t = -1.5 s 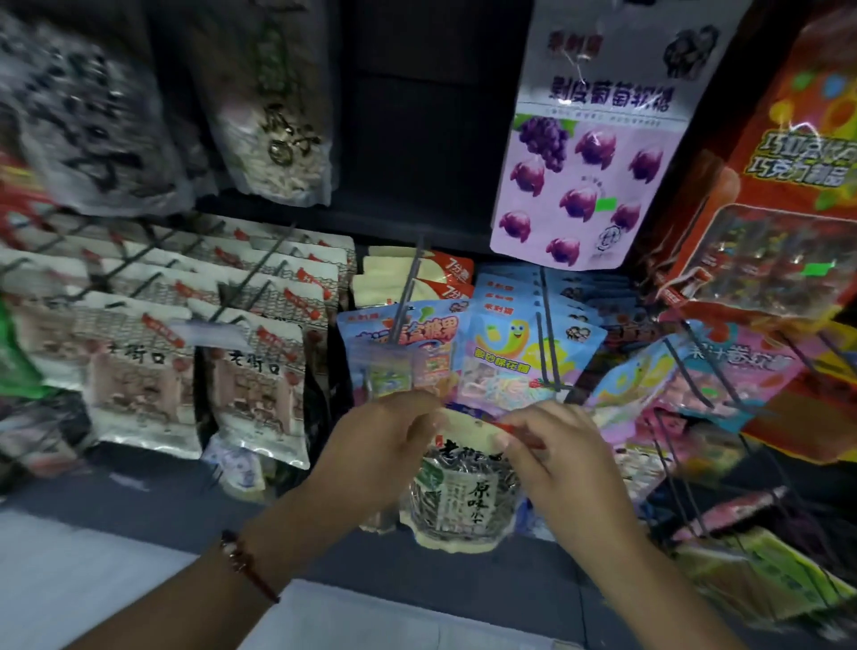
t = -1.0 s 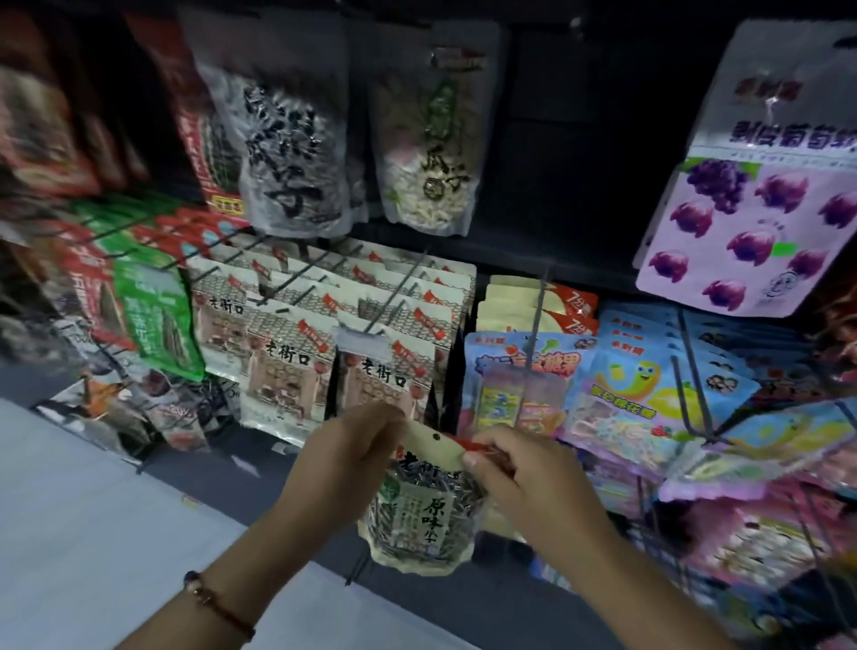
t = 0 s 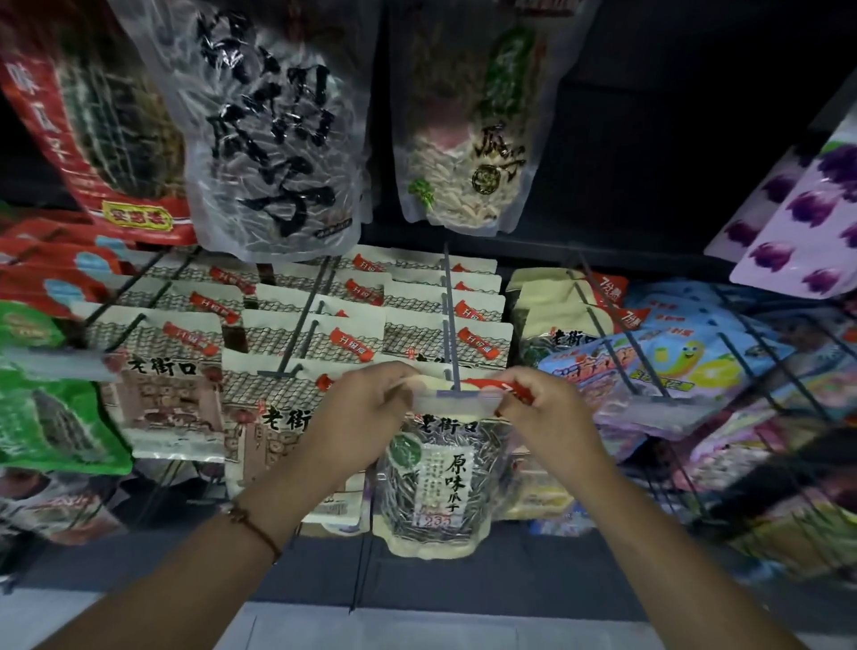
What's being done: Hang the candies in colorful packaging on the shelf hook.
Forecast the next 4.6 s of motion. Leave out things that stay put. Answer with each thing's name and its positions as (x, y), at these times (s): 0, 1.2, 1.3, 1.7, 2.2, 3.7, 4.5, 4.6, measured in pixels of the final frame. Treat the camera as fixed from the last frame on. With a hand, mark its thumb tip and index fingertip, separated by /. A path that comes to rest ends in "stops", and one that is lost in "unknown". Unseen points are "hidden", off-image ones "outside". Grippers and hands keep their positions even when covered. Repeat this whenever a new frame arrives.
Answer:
cream bag of black sunflower seeds: (442, 472) (433, 466) (433, 467) (433, 463) (431, 453) stops
colorful blue-pink candy bag: (596, 386) (596, 386) (596, 386) (596, 386) (596, 386) (616, 471) (836, 591) outside
left hand: (418, 382)/(434, 384) (407, 371)/(416, 360) (407, 376)/(412, 372) (387, 427)/(392, 368) (472, 525)/(483, 460) (612, 429)/(595, 427) outside outside
right hand: (485, 392)/(480, 382) (473, 379)/(472, 377) (474, 376)/(472, 372) (498, 425)/(504, 369) (543, 493)/(560, 423) (688, 421)/(689, 425) outside outside

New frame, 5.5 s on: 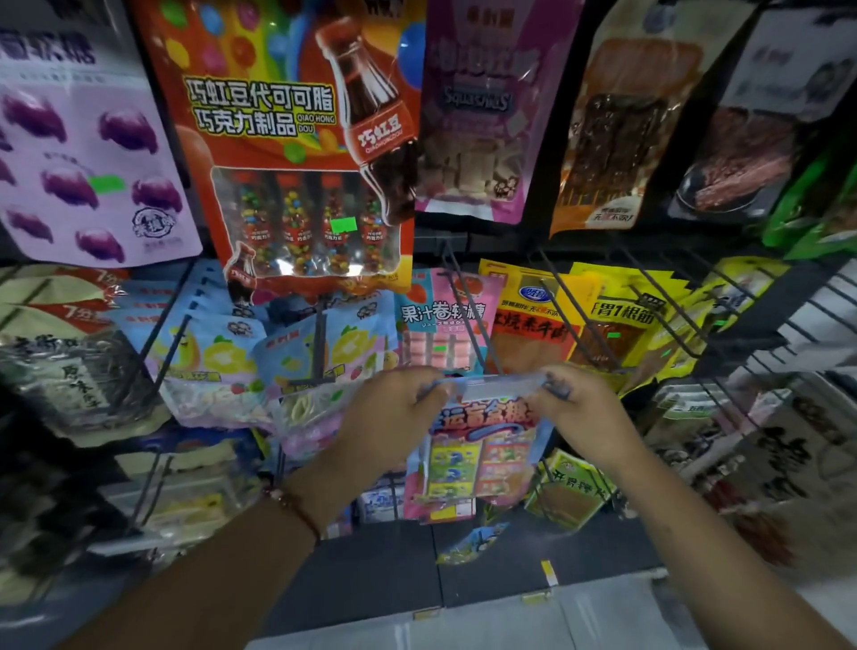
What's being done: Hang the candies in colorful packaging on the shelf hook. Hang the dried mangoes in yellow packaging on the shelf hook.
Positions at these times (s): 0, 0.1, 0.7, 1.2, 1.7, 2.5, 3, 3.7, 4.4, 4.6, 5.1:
colorful blue-pink candy bag: (479, 445) (476, 438) (473, 379) (476, 389) stops
clear bag of yellow dried mango: hidden hidden hidden hidden hidden (199, 495) (199, 495) (199, 495) (193, 514) (180, 539) (93, 636)
left hand: (449, 384)/(452, 387) (448, 371)/(453, 375) (437, 343)/(433, 331) (411, 441)/(394, 367) (288, 488)/(260, 410) outside outside outside (148, 571)/(155, 532) (135, 577)/(143, 547) outside
right hand: (530, 393)/(525, 397) (531, 384)/(519, 386) (502, 341)/(502, 338) (548, 380)/(543, 323) (410, 476)/(411, 373) (0, 565)/(40, 458) outside/(55, 553) outside/(46, 635) (200, 542)/(237, 511) (171, 559)/(211, 536) outside

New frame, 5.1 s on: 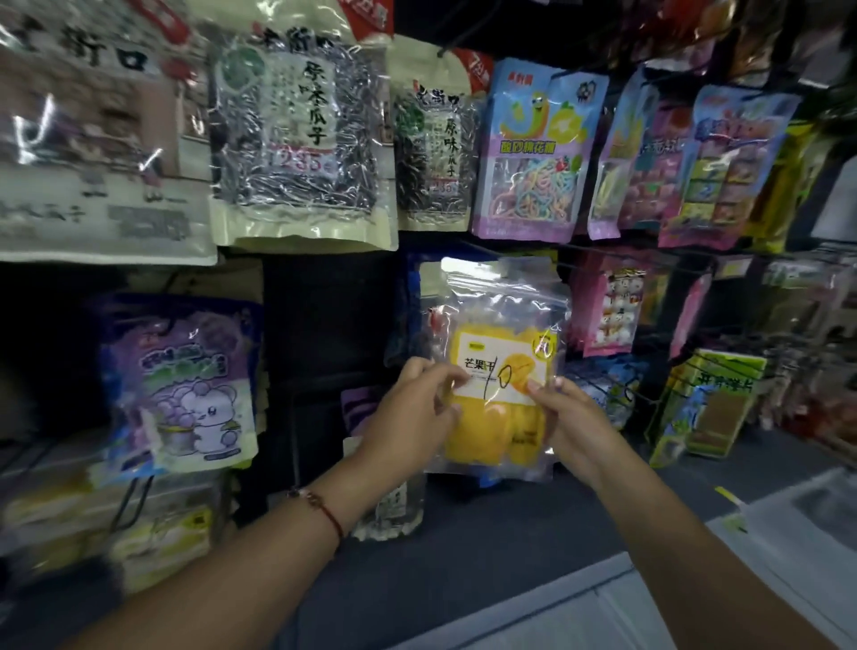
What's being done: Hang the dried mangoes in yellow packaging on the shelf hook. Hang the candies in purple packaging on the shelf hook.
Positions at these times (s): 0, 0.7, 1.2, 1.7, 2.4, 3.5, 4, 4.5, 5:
clear bag of yellow dried mango: (498, 375) (312, 550) outside outside outside outside outside stops
left hand: (461, 404)/(473, 375) (254, 576)/(221, 537) outside outside outside outside outside (106, 467)/(96, 398) (185, 455)/(169, 393)
right hand: (521, 385)/(523, 388) (342, 564)/(348, 553) (74, 565)/(92, 524) outside outside outside outside (171, 459)/(204, 383) (212, 404)/(219, 417)

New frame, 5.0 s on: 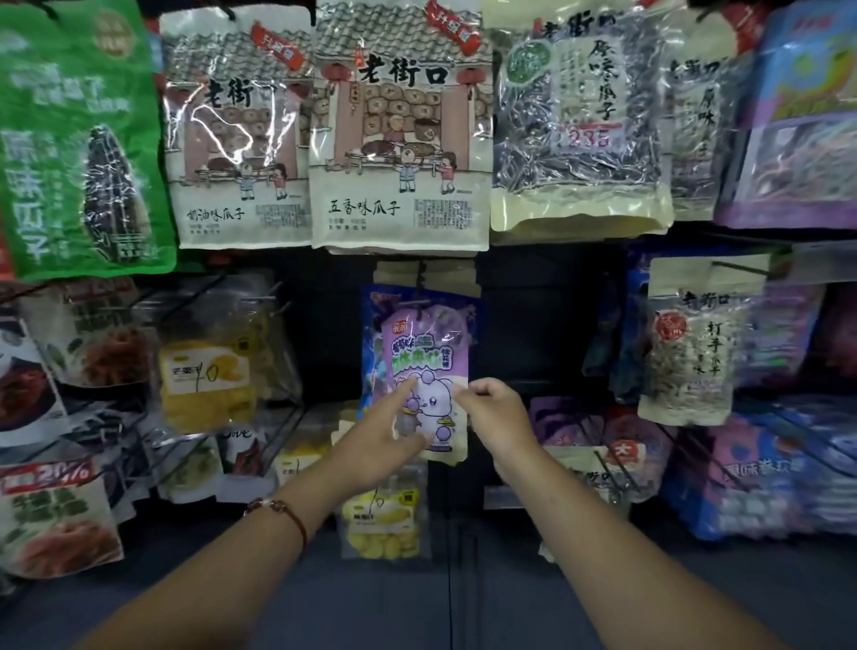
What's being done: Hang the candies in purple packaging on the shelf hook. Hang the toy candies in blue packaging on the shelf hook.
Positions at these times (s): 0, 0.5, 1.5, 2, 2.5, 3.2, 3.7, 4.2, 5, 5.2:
purple grape candy pouch: (426, 382) (429, 429) (752, 611) (721, 547) (698, 525) (690, 516) stops
blue toy candy bag: (382, 342) (382, 342) (382, 342) (382, 342) (382, 342) (382, 342) (382, 342) (382, 342) (423, 389) (428, 406)
left hand: (434, 429)/(417, 373) (410, 434)/(371, 379) (739, 581)/(739, 591) (704, 529)/(702, 541) (677, 508)/(664, 508) (631, 595)/(617, 523) (501, 540)/(490, 461) (377, 462)/(370, 400) (388, 424)/(369, 407) (397, 446)/(346, 370)
right hand: (452, 387)/(457, 400) (477, 430)/(481, 442) (757, 563)/(759, 581) (724, 517)/(747, 536) (712, 501)/(723, 509) (714, 599)/(723, 536) (585, 548)/(581, 462) (469, 470)/(473, 398) (450, 403)/(457, 410) (453, 414)/(466, 417)

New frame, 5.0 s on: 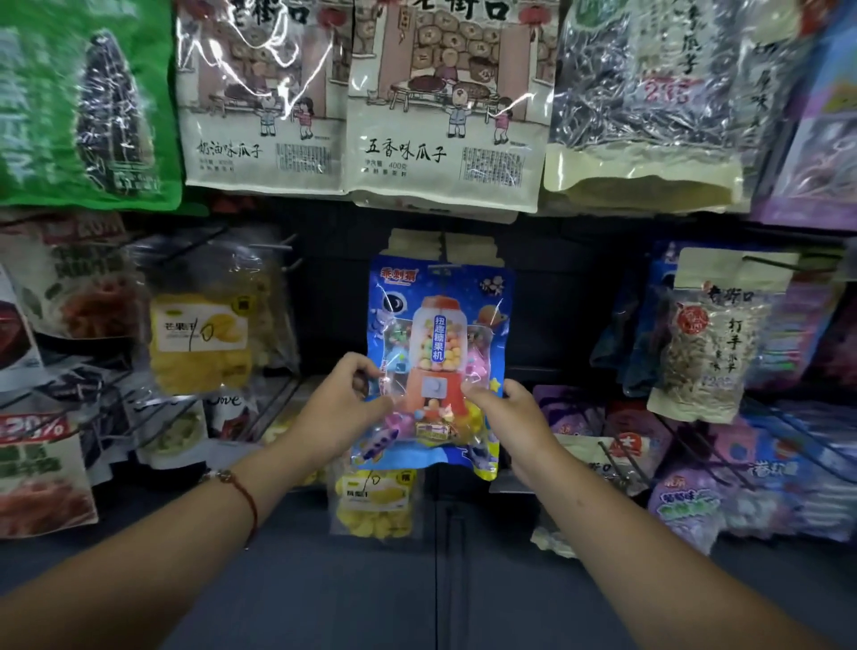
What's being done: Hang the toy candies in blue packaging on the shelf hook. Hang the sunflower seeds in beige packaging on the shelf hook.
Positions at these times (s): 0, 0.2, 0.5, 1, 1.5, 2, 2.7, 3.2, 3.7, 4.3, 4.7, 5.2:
blue toy candy bag: (437, 365) (443, 382) (465, 419) (661, 489) outside outside outside outside outside outside stops
beige bag of pale sunflower seeds: (716, 335) (716, 335) (716, 335) (716, 335) (716, 335) (716, 335) (716, 335) (716, 335) (716, 335) (716, 335) (718, 332) (779, 370)
left hand: (400, 397)/(380, 378) (413, 420)/(359, 336) (442, 476)/(436, 424) (642, 528)/(630, 463) outside outside outside outside (811, 383)/(807, 334) (693, 388)/(706, 326) (701, 391)/(707, 331) (757, 426)/(762, 348)
right hand: (467, 380)/(471, 388) (473, 391)/(483, 396) (512, 423)/(515, 423) (720, 498)/(701, 494) outside outside outside outside outside (768, 402)/(779, 345) (742, 342)/(756, 343) (794, 385)/(777, 390)

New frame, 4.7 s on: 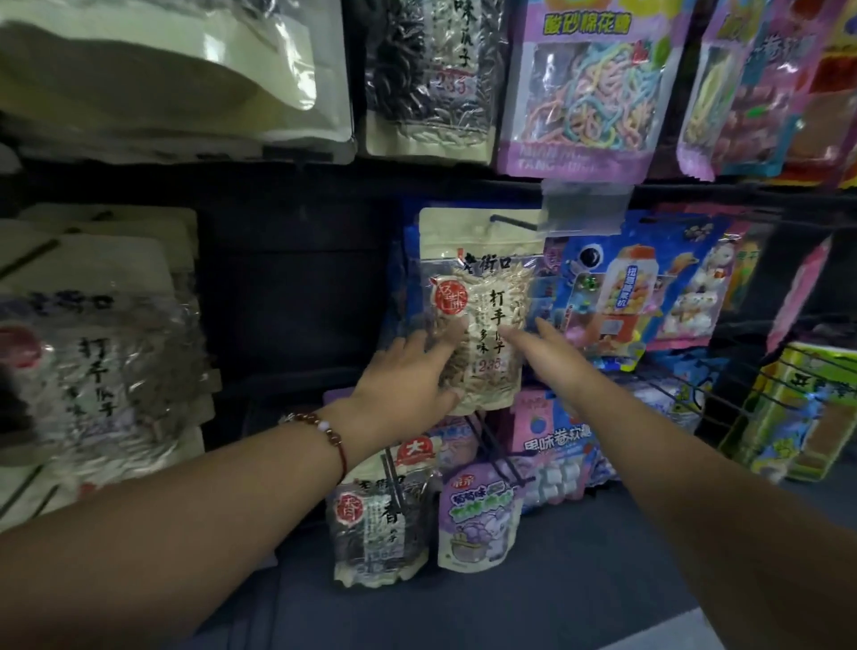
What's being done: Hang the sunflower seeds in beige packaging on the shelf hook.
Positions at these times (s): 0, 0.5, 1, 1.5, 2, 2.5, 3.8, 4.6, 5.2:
beige bag of pale sunflower seeds: (479, 308) (516, 352) (544, 449) outside outside outside outside outside outside
left hand: (463, 383)/(463, 310) (489, 431)/(486, 332) (507, 611)/(499, 437) outside outside outside outside outside outside
right hand: (500, 318)/(527, 314) (534, 368)/(527, 373) (570, 467)/(575, 466) outside outside outside (31, 583)/(49, 572) outside outside

